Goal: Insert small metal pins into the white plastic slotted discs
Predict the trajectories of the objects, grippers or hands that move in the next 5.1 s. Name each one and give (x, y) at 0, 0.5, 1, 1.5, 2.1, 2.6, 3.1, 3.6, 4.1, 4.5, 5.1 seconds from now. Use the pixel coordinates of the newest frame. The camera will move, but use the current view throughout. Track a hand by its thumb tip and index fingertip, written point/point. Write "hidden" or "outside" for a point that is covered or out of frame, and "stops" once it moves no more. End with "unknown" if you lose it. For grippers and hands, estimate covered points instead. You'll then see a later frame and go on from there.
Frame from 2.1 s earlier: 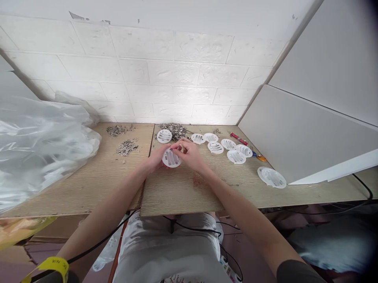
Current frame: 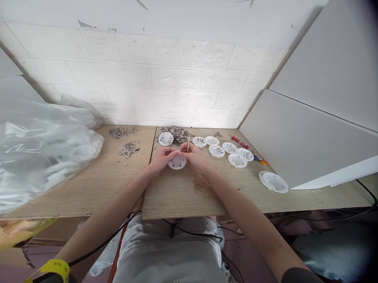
white plastic slotted disc: (177, 160) (175, 158) (176, 159) (175, 158) (175, 144) (176, 148) (177, 149) (176, 148) (178, 149) (179, 151) (176, 148)
thin metal rod tool: (188, 145) (189, 144) (188, 144) (185, 145) (186, 149) (183, 150) (183, 151) (183, 149) (183, 151) (183, 153) (183, 149)
left hand: (181, 152)/(180, 155) (179, 151)/(178, 151) (179, 153)/(177, 152) (180, 152)/(178, 149) (175, 144)/(177, 139) (177, 146)/(179, 141) (178, 147)/(179, 142) (176, 144)/(178, 142) (178, 148)/(179, 143) (180, 150)/(180, 144) (175, 144)/(176, 143)
right hand: (177, 153)/(182, 149) (178, 148)/(180, 148) (177, 149)/(180, 150) (177, 149)/(178, 149) (184, 140)/(182, 145) (180, 150)/(178, 154) (183, 152)/(179, 155) (181, 150)/(177, 153) (182, 151)/(179, 154) (183, 152)/(182, 158) (183, 149)/(181, 153)

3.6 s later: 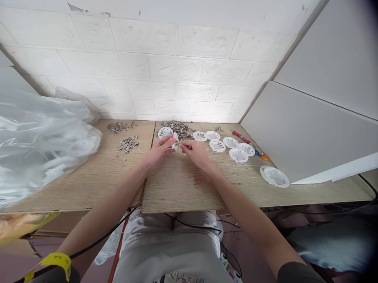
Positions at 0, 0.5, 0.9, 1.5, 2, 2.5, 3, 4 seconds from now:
right hand: (181, 145)/(177, 148) (182, 146)/(179, 149) (183, 147)/(182, 153) (183, 144)/(181, 148) (184, 145)/(182, 151) stops

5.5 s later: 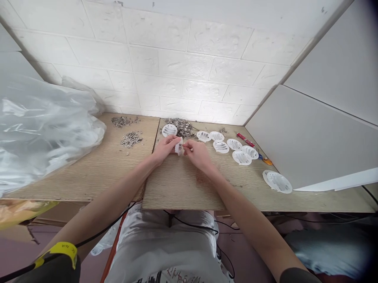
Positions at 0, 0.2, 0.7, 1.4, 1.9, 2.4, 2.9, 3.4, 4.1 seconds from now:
white plastic slotted disc: (180, 147) (176, 143) (174, 143) (172, 145) (173, 145) (173, 145) (171, 145) (173, 146) (175, 146)
thin metal rod tool: (185, 147) (182, 144) (182, 147) (179, 150) stops
left hand: (182, 138)/(178, 143) (176, 131)/(175, 139) (174, 132)/(173, 140) (170, 133)/(171, 143) (170, 134)/(173, 142) (172, 135)/(173, 143) (171, 134)/(171, 142) (173, 135)/(172, 143) (171, 138)/(173, 144)
right hand: (186, 147)/(183, 150) (182, 145)/(179, 145) (181, 147)/(180, 155) (178, 150)/(175, 152) (181, 151)/(177, 156) (179, 152)/(176, 158) (177, 152)/(175, 158) (178, 152)/(179, 161) (179, 154)/(182, 161)

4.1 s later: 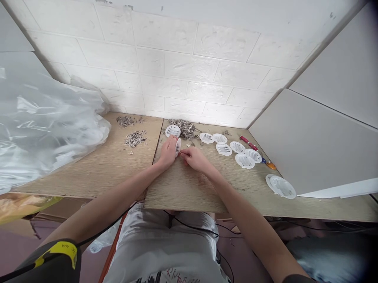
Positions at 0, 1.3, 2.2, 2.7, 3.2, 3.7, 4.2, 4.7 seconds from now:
white plastic slotted disc: (178, 147) (175, 147) (178, 153) (178, 154) (179, 154) (180, 155) (179, 155) (181, 157)
thin metal rod tool: (183, 153) (193, 138) (184, 146) (182, 148) (182, 149) (182, 150) hidden hidden
left hand: (175, 139)/(176, 145) (183, 142)/(175, 138) (175, 147)/(181, 144) (175, 144)/(181, 148) (176, 139)/(180, 150) (178, 140)/(181, 150) (177, 139)/(180, 151) (179, 142)/(183, 151)
right hand: (182, 155)/(185, 162) (189, 141)/(188, 132) (200, 129)/(197, 140) (200, 125)/(194, 141) (197, 127)/(192, 142) (196, 125)/(192, 141) (194, 125)/(191, 140) (198, 131)/(193, 139)

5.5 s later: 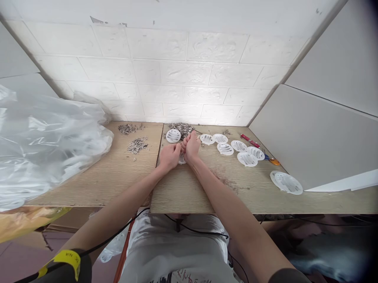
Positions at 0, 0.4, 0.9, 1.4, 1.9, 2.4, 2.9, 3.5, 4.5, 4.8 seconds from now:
white plastic slotted disc: (182, 160) (182, 159) (182, 159) (182, 159) (183, 160) (182, 158) (181, 156) (180, 154) (180, 145) (182, 137)
thin metal rod tool: hidden hidden hidden hidden hidden hidden hidden (186, 147) (190, 138) (194, 139)
right hand: (192, 130)/(191, 141) (192, 131)/(190, 139) (195, 133)/(194, 143) (190, 130)/(190, 140) (194, 132)/(193, 143) (192, 131)/(192, 142) (191, 131)/(191, 142) (197, 130)/(196, 139) (181, 138)/(183, 141) (184, 134)/(187, 139)

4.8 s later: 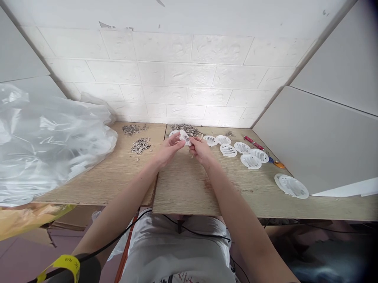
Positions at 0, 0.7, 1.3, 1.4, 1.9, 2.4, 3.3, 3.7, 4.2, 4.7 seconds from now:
white plastic slotted disc: (185, 138) (178, 140) (179, 140) (179, 140) (178, 147) (175, 148) (174, 147) (175, 148) stops
thin metal rod tool: (197, 140) (193, 133) (186, 139) (186, 140) (186, 148) (183, 149) (181, 150) stops
left hand: (183, 140)/(182, 133) (177, 138)/(181, 134) (179, 139)/(180, 132) (179, 139)/(181, 131) (179, 138)/(179, 137) (177, 136)/(182, 142) (171, 137)/(173, 148) (172, 137)/(174, 147) (175, 139)/(174, 149) (174, 141)/(173, 149)
right hand: (187, 135)/(190, 140) (192, 131)/(189, 132) (187, 140)/(184, 145) (186, 141)/(184, 147) (184, 150)/(181, 152) (181, 152)/(181, 156) (178, 152)/(178, 157) (177, 151)/(177, 157) (178, 152)/(178, 161) (177, 153)/(177, 161)

